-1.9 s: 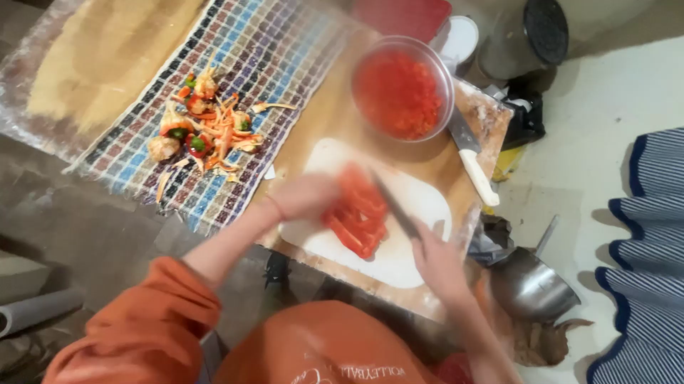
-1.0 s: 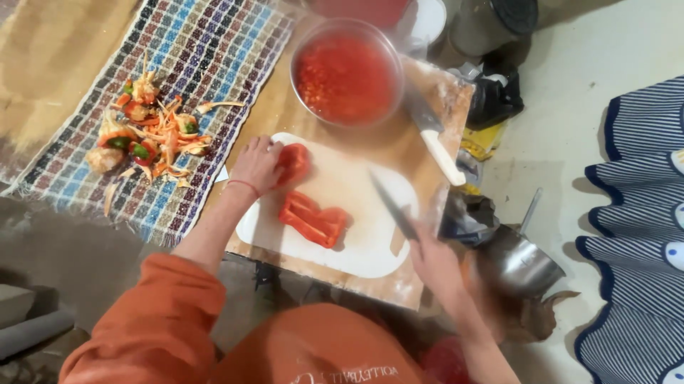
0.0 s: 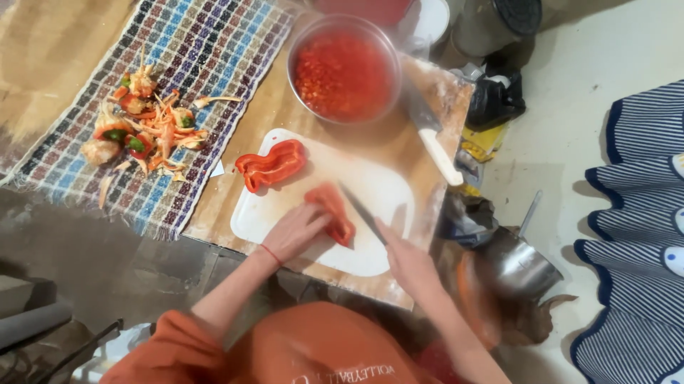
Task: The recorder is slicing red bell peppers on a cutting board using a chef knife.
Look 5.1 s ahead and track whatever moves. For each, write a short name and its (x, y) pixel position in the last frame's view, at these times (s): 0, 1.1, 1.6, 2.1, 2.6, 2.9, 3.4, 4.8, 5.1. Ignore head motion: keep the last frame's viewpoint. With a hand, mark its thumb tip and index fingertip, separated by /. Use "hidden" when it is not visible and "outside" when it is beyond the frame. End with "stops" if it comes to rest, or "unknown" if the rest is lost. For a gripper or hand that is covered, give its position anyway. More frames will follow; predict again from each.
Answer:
chef knife: (366, 217) (356, 222) (342, 203) (358, 227) (349, 211) (338, 205) (363, 237) (359, 229) (342, 220)
left hand: (319, 234)/(327, 217) (334, 239)/(337, 217) (335, 239)/(337, 217) (335, 238)/(338, 215) (333, 240)/(337, 218) (333, 239)/(337, 219) (334, 239)/(337, 216) (326, 241)/(330, 220) (324, 242)/(329, 222)
right hand: (390, 251)/(380, 218) (403, 271)/(377, 233) (375, 234)/(352, 205) (409, 281)/(382, 242) (384, 249)/(361, 215) (372, 239)/(351, 206) (414, 291)/(388, 252) (403, 282)/(380, 242) (376, 256)/(353, 219)

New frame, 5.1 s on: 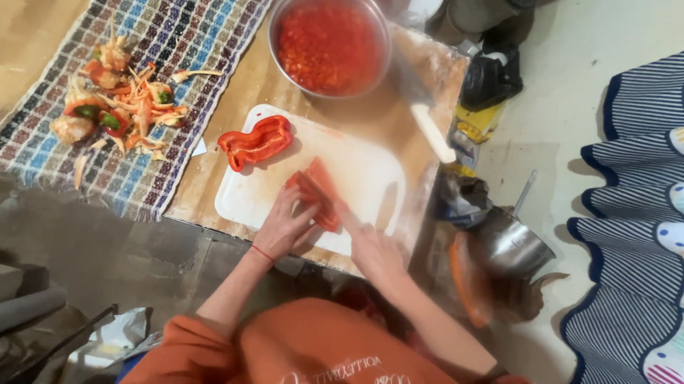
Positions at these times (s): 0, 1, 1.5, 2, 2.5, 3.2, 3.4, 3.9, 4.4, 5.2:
chef knife: (330, 203) (344, 219) (316, 199) (308, 191) (346, 230) (302, 194) (333, 219) (329, 213) (297, 195) (325, 215)
left hand: (312, 225)/(316, 205) (311, 230)/(309, 212) stops
right hand: (365, 238)/(341, 201) (386, 269)/(366, 228) (350, 236)/(328, 203) (341, 228)/(315, 194) (400, 286)/(374, 244) (336, 224)/(310, 190) (370, 257)/(346, 219) (370, 253)/(344, 213) (330, 222)/(299, 193) (370, 254)/(343, 219)

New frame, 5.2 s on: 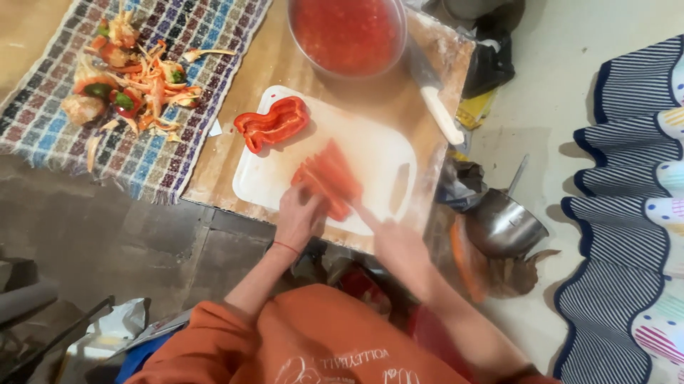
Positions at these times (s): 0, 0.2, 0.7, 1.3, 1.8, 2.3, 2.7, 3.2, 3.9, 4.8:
chef knife: (343, 197) (326, 186) (341, 203) (339, 199) (320, 181) (354, 222) (351, 197) (331, 198) (321, 188) (340, 197)
red bell pepper piece: (328, 180) (328, 182) (328, 179) (330, 181) (330, 179) (332, 180) (334, 177) (339, 172) stops
right hand: (386, 235)/(361, 201) (369, 223)/(342, 187) (380, 243)/(354, 203) (376, 240)/(357, 204) (354, 223)/(332, 185) (390, 271)/(375, 237) (380, 234)/(360, 200) (363, 238)/(348, 205) (351, 229)/(332, 191) (367, 240)/(363, 212)

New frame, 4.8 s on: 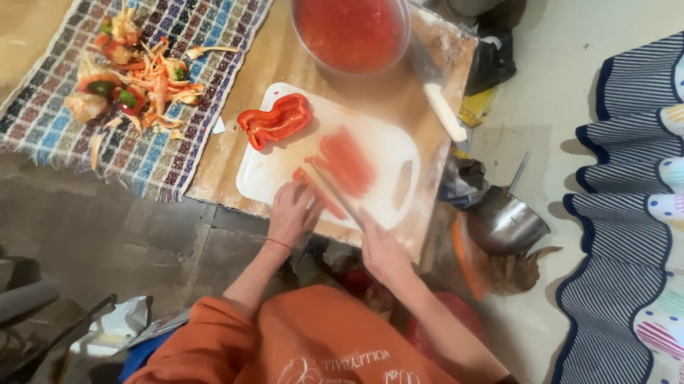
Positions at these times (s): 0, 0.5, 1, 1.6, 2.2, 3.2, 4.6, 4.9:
chef knife: (339, 195) (331, 202) (326, 198) (345, 217) (349, 207) (320, 195) (371, 212) (394, 205)
left hand: (319, 205)/(312, 189) (318, 205)/(310, 188) (317, 203)/(309, 188) (318, 201)/(310, 189) (307, 204)/(305, 193) (300, 200)/(301, 188) (309, 195)/(315, 180) (336, 200)/(366, 177)
right hand: (366, 238)/(362, 210) (357, 237)/(356, 220) (354, 234)/(355, 229) (375, 251)/(376, 244) (376, 243)/(381, 234) (356, 233)/(357, 229) (400, 253)/(406, 251) (411, 246)/(416, 240)

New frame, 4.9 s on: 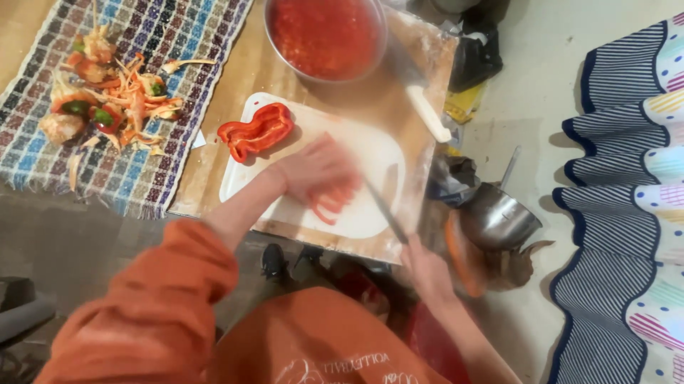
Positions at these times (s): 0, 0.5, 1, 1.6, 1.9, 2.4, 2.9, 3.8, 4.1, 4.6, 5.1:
chef knife: (385, 211) (385, 203) (387, 196) (386, 192) (389, 180) (392, 182) (388, 188) (372, 177) (362, 177) (363, 162) (354, 162)
red bell pepper piece: (332, 186) (326, 178) (322, 172) (322, 172) (325, 175) (320, 166) (326, 176) (327, 163) (325, 165) (321, 175) (320, 178)
left hand: (325, 211)/(353, 186) (322, 195)/(332, 164) (309, 138)/(320, 134) (317, 139)/(328, 141) (356, 152)/(342, 150) (332, 139)/(340, 138) (313, 196)/(343, 167) (333, 179)/(328, 152) (332, 180)/(331, 157) (336, 182)/(339, 164) (330, 189)/(328, 170)
right hand: (404, 252)/(409, 245) (394, 241)/(403, 231) (394, 237)/(401, 225) (394, 232)/(402, 213) (398, 218)/(405, 212) (402, 221)/(409, 210) (398, 224)/(405, 217) (379, 215)/(384, 206) (368, 217)/(375, 204) (374, 206)/(381, 197) (365, 211)/(378, 210)

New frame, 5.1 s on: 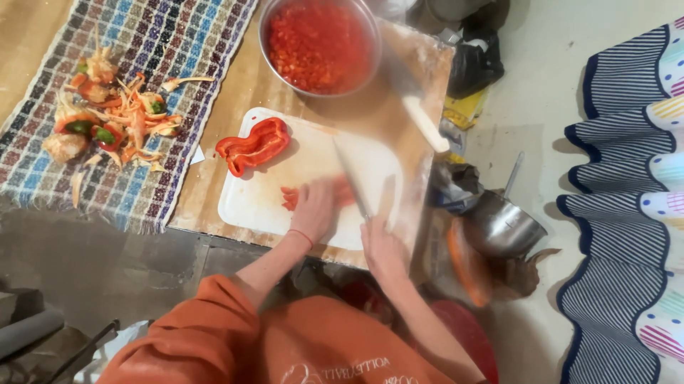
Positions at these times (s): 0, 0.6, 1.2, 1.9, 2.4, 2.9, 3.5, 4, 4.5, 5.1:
chef knife: (352, 179) (348, 175) (352, 174) (346, 168) (343, 178) (339, 178) (343, 183) (339, 166) (334, 166) (335, 182)
right hand: (364, 229)/(377, 228) (361, 220)/(370, 221) (370, 228)/(372, 222) (360, 210)/(366, 211) (359, 221)/(367, 224) (358, 227)/(368, 228) (358, 226)/(364, 227) (357, 218)/(363, 217) (349, 215)/(356, 201) (352, 226)/(361, 226)

